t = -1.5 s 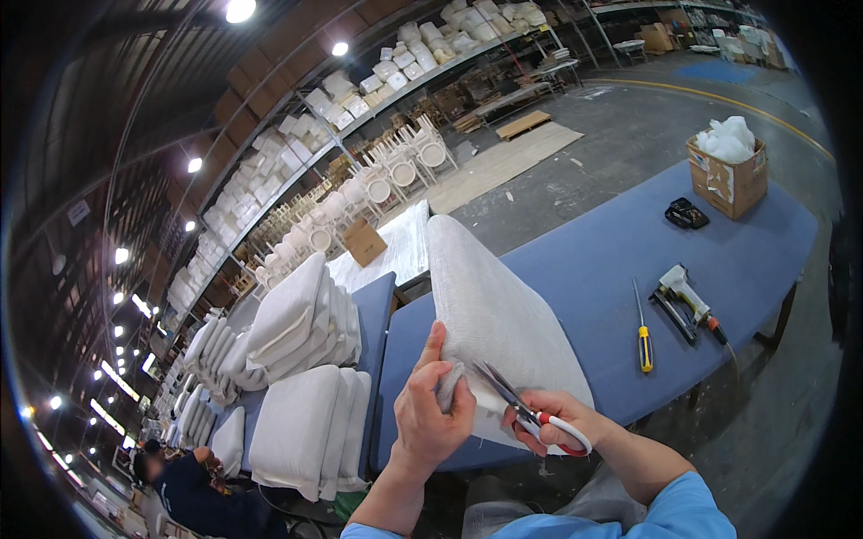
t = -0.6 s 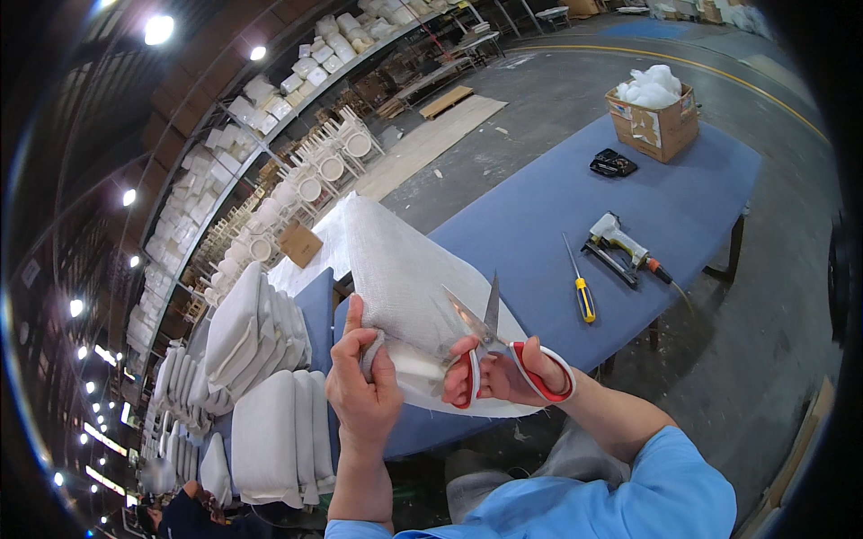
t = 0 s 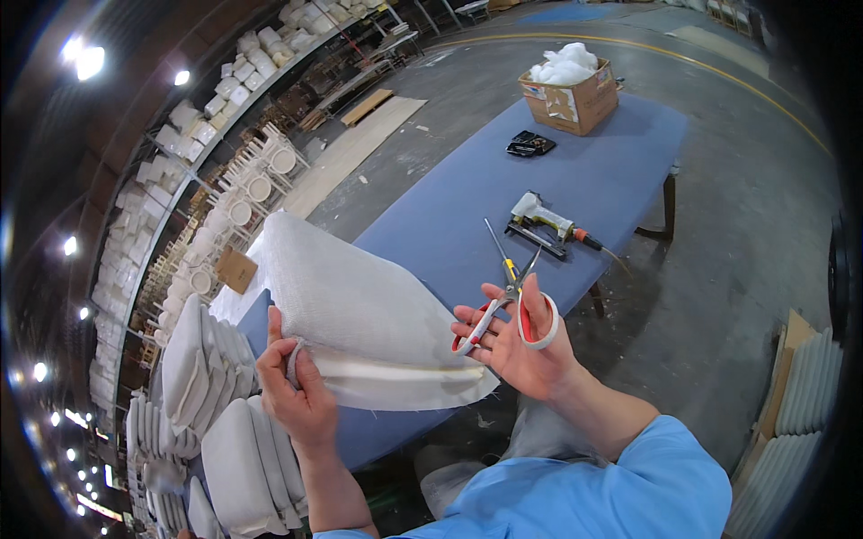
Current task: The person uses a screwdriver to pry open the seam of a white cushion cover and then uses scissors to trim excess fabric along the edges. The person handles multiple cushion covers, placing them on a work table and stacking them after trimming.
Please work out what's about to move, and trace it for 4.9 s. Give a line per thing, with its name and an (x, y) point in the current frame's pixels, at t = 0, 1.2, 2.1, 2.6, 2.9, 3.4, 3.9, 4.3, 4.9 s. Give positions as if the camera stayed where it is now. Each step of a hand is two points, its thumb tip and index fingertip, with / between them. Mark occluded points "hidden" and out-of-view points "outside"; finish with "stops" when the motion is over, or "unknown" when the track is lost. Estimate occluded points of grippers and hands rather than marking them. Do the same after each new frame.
white fabric-covered cushion: (361, 313) (370, 308) (346, 293) (347, 289) stops
scissors with red and white handles: (510, 299) (554, 278) (416, 367) (405, 369) (397, 373) (397, 367) (398, 361) (405, 357) (409, 356)
left hand: (296, 351)/(290, 345) (327, 359)/(317, 305) (303, 362)/(301, 351) (299, 356)/(296, 352) (299, 355)/(302, 351) (309, 353)/(311, 355) (318, 346)/(318, 349) (317, 344)/(318, 347) (337, 337)/(323, 337)
right hand: (540, 275)/(485, 290) (603, 273)/(535, 258) (421, 390)/(395, 380) (414, 386)/(389, 388) (408, 381)/(383, 396) (421, 373)/(381, 386) (414, 379)/(374, 374) (418, 379)/(390, 373) (417, 386)/(397, 371)

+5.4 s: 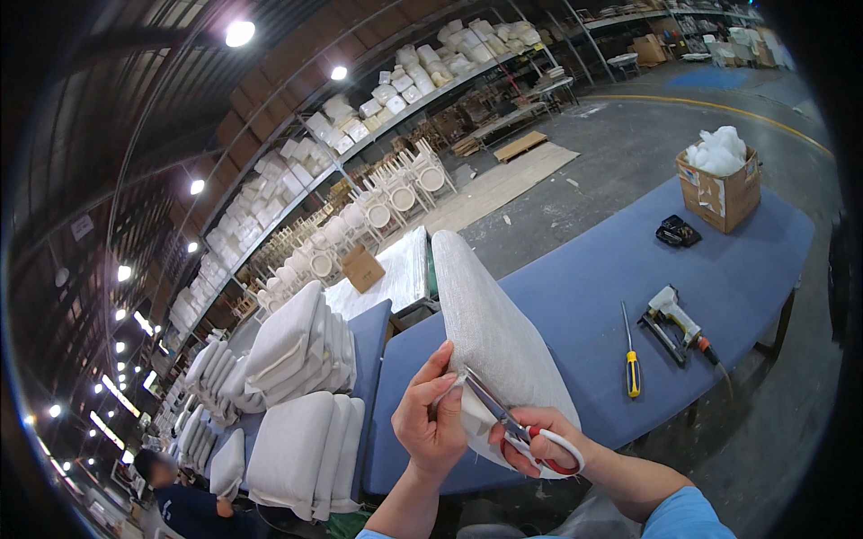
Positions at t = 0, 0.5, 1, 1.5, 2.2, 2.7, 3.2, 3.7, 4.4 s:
white fabric-covered cushion: (499, 344) (497, 344) (498, 346) (498, 342) (488, 348) (492, 345) (486, 346) stops
left hand: (458, 384)/(452, 380) (434, 388)/(431, 381) (436, 397)/(431, 391) (449, 397)/(445, 393) (450, 402)/(446, 399) (466, 395)/(460, 395) (468, 397)/(462, 395) (465, 394)/(453, 391) (449, 393)/(442, 392)
right hand: (539, 441)/(494, 440) (530, 446)/(488, 450) (516, 452)/(483, 442) (515, 457)/(487, 433) (517, 458)/(500, 444) (519, 452)/(488, 436) (529, 452)/(512, 440) (524, 446)/(499, 434) (533, 448)/(495, 447)

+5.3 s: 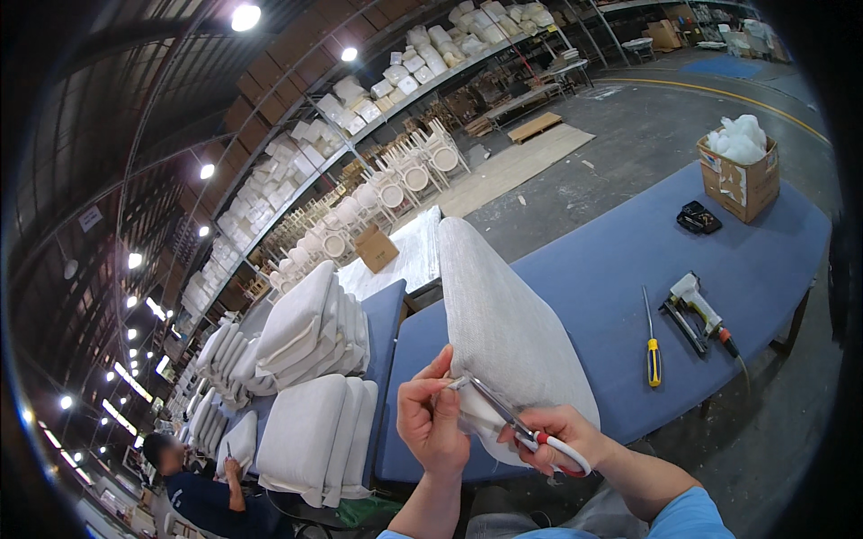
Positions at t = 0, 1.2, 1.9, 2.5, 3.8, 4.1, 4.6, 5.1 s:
scissors with red and white handles: (525, 431) (536, 423) (538, 416) (538, 419) (552, 424) (548, 438) (531, 435) (534, 433)
left hand: (448, 390)/(440, 383) (465, 392)/(455, 393) (476, 385)/(469, 390) (484, 385)/(477, 389) (490, 380)/(472, 371) (465, 378)/(455, 372) (457, 373)/(451, 367) (460, 385)/(459, 387)
right hand: (539, 455)/(502, 441) (555, 453)/(513, 426) (536, 454)/(517, 419) (530, 452)/(517, 428) (537, 457)/(537, 425) (545, 471)/(529, 443) (525, 461)/(506, 441) (534, 456)/(513, 440)

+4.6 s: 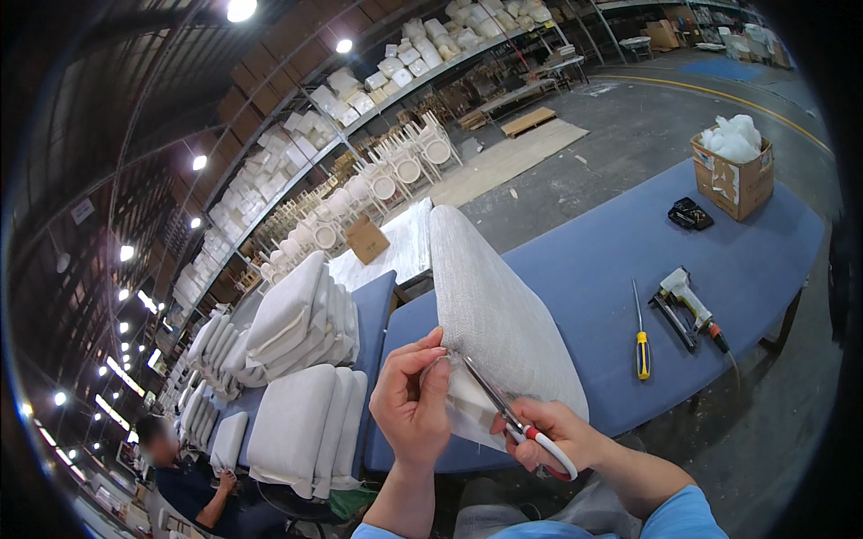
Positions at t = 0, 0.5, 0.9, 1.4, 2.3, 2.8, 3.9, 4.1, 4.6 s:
white fabric-covered cushion: (499, 323) (492, 330) (489, 329) (497, 327) (480, 334) (496, 330) stops
scissors with red and white handles: (518, 424) (521, 422) (524, 421) (518, 422) (555, 403) (550, 404) (525, 418) stops
left hand: (444, 361)/(437, 354) (446, 373)/(446, 374) (440, 362)/(433, 351) (453, 366)/(455, 362) (441, 358)/(429, 343) (476, 360)/(464, 331) (467, 368)/(463, 364) (466, 370)/(463, 368) (468, 372)/(464, 371)
right hand: (512, 450)/(494, 430) (521, 445)/(500, 429) (525, 444)/(505, 429) (519, 451)/(497, 430) (559, 420)/(534, 408) (553, 430)/(528, 411) (542, 432)/(503, 430) (546, 433)/(507, 429) (540, 435)/(505, 420)

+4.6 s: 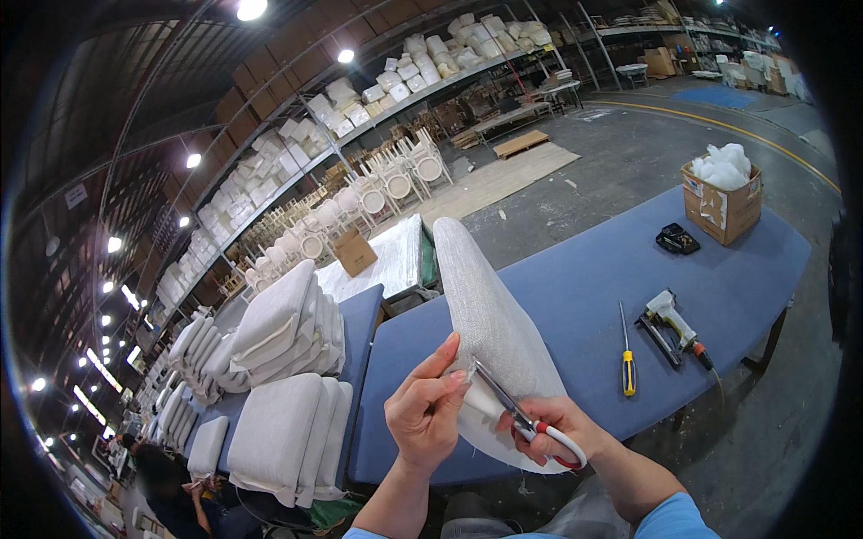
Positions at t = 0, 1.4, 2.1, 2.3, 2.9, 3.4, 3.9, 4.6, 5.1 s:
scissors with red and white handles: (526, 423) (535, 410) (528, 413) (550, 404) (534, 429) (546, 424) (549, 428) (547, 425) (531, 437)
left hand: (467, 382)/(464, 381) (480, 367)/(472, 374) (477, 372)/(466, 380) (471, 374)/(461, 381) (474, 374)/(460, 372) (445, 373)/(442, 364) (435, 371)/(431, 366) stops
right hand: (537, 442)/(500, 430) (530, 434)/(513, 421) (521, 440)/(510, 427) (536, 443)/(551, 437) (540, 456)/(513, 434) (553, 443)/(524, 430) (556, 442)/(529, 434) (554, 438)/(526, 433) (539, 458)/(508, 441)

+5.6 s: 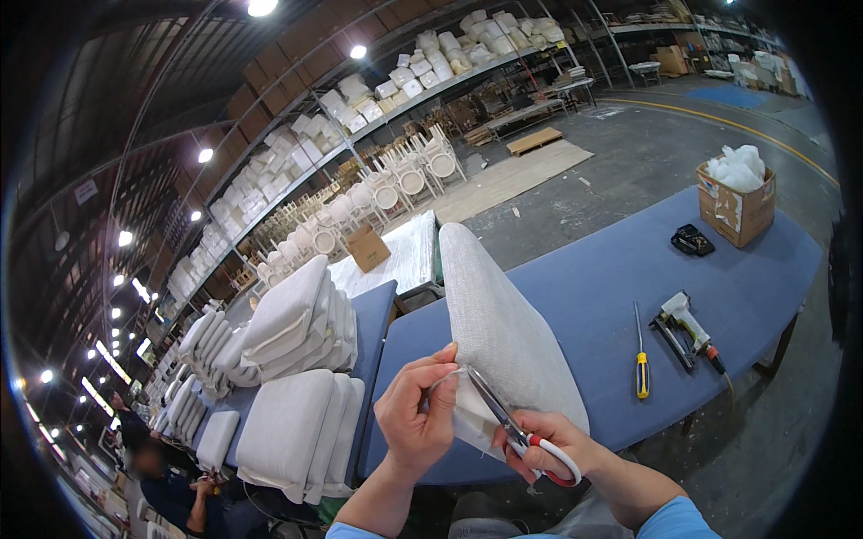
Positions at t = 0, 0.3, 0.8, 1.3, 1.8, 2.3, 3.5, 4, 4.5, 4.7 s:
white fabric-covered cushion: (507, 342) (505, 342) (502, 344) (507, 339) (509, 335) (501, 338) (492, 348) stops
scissors with red and white handles: (519, 435) (518, 436) (517, 437) (520, 428) (527, 423) (533, 424) (517, 440) (522, 429) (530, 428) (525, 435)
left hand: (453, 373)/(449, 370) (453, 377)/(448, 373) (463, 392)/(457, 393) (479, 389)/(468, 403) (487, 382)/(476, 395) (486, 379)/(476, 393) (444, 375)/(446, 371) (460, 386)/(459, 383) (454, 388)/(451, 384) (442, 388)/(441, 382)
right hand: (528, 451)/(497, 447) (520, 456)/(495, 446) (524, 457)/(495, 447) (547, 445)/(496, 436) (540, 447)/(504, 431) (532, 446)/(515, 435) (522, 456)/(499, 453) (520, 455)/(502, 433) (522, 457)/(513, 432) (518, 462)/(507, 439)

